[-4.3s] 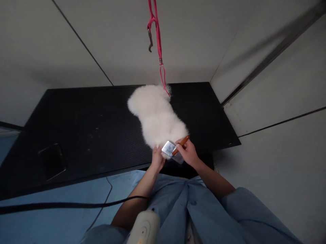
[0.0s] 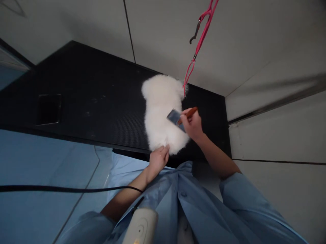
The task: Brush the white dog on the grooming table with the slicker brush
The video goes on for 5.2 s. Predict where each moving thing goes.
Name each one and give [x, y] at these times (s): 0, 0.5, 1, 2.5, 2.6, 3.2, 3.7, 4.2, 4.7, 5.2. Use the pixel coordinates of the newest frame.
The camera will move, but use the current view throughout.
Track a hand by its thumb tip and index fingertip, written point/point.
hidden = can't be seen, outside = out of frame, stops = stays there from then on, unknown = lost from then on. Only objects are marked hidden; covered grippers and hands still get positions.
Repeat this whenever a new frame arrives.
slicker brush with wooden handle: [181, 119] [190, 126] [175, 146] [176, 137] [180, 130] [180, 131] [176, 139] [187, 132] [172, 145] [188, 140]
left hand: [166, 152]/[169, 148] [169, 147]/[170, 143] [159, 136]/[161, 137] [159, 139]/[159, 140] [159, 139]/[160, 139] [160, 139]/[160, 138] [158, 128]/[156, 139] [155, 126]/[157, 137] [160, 132]/[160, 136] [161, 133]/[161, 139]
right hand: [177, 118]/[179, 116] [194, 123]/[194, 125] [179, 137]/[180, 134] [179, 129]/[179, 126] [181, 126]/[182, 124] [181, 126]/[181, 124] [180, 131]/[181, 128] [186, 132]/[186, 130] [178, 136]/[179, 135] [188, 138]/[189, 138]

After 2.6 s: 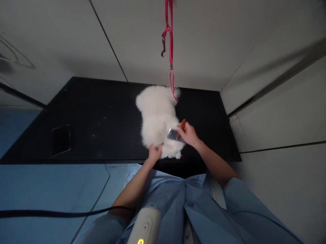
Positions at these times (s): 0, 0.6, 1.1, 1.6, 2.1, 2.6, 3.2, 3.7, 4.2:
slicker brush with wooden handle: [178, 134] [178, 135] [175, 144] [185, 134] [172, 150] [188, 142] [189, 142] [181, 134] [173, 142]
left hand: [162, 145]/[162, 146] [162, 145]/[163, 145] [158, 136]/[158, 146] [154, 134]/[159, 144] [160, 139]/[161, 143] [161, 140]/[163, 145] [170, 144]/[168, 147] [159, 145]/[158, 152] [163, 138]/[162, 142]
right hand: [178, 130]/[179, 128] [177, 130]/[178, 128] [178, 135]/[178, 132] [183, 135]/[184, 132] [177, 140]/[178, 139] [187, 141]/[189, 139] [193, 136]/[193, 137] [180, 134]/[180, 132] [171, 140]/[172, 137]

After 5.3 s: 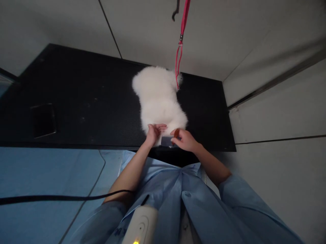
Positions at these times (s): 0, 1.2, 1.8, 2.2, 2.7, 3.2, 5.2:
slicker brush with wooden handle: [172, 140] [173, 134] [175, 130] [176, 125] [184, 122] [182, 135] [188, 135]
fluffy white dog: [159, 102] [156, 106] stops
left hand: [148, 120]/[166, 126] [154, 146]/[157, 146] [155, 149]/[158, 142] [157, 154]/[167, 145] [158, 153]/[166, 144] [177, 148]/[177, 133] [179, 134]/[179, 137]
right hand: [176, 132]/[177, 129] [181, 123]/[181, 125] [179, 122]/[180, 123] [174, 120]/[174, 118] [181, 119]/[182, 119] [188, 125]/[185, 127] [187, 125]/[186, 129]

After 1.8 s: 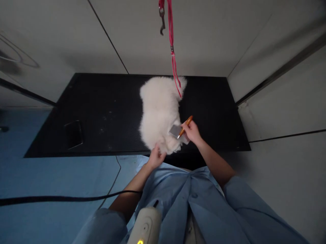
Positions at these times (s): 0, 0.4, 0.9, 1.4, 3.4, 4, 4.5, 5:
slicker brush with wooden handle: [181, 133] [180, 128] [188, 124] [188, 136] [194, 136] [194, 135] [198, 136] [195, 138]
left hand: [164, 152]/[166, 146] [166, 157]/[175, 147] [167, 155]/[174, 147] [184, 150]/[182, 136] [184, 136]/[185, 139] [192, 143]/[190, 138] [188, 139]/[188, 137] [187, 143]/[187, 140]
right hand: [183, 124]/[185, 125] [178, 123]/[178, 121] [185, 121]/[186, 121] [193, 127]/[191, 128] [191, 127]/[191, 130] [194, 126]/[191, 131] [195, 128]/[195, 133] [194, 129]/[192, 135]

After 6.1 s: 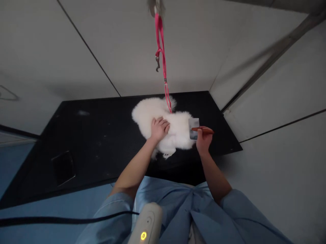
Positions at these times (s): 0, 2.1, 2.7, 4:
slicker brush with wooden handle: [197, 129] [196, 158] [177, 129] [167, 136]
fluffy white dog: [163, 126] hidden [160, 125] [155, 116]
right hand: [192, 133]/[194, 133] [191, 143]/[191, 145] [167, 122]/[175, 127] [166, 138]/[164, 142]

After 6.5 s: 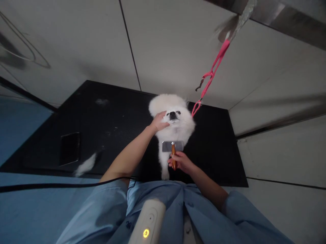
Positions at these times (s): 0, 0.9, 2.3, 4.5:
slicker brush with wooden handle: [173, 150] [179, 131] [178, 127] [177, 135]
left hand: [170, 122]/[169, 118] [171, 120]/[172, 117] [174, 111]/[167, 116] unknown
right hand: [170, 151]/[172, 152] [171, 146]/[171, 145] [167, 142]/[168, 144] [174, 143]/[176, 144]

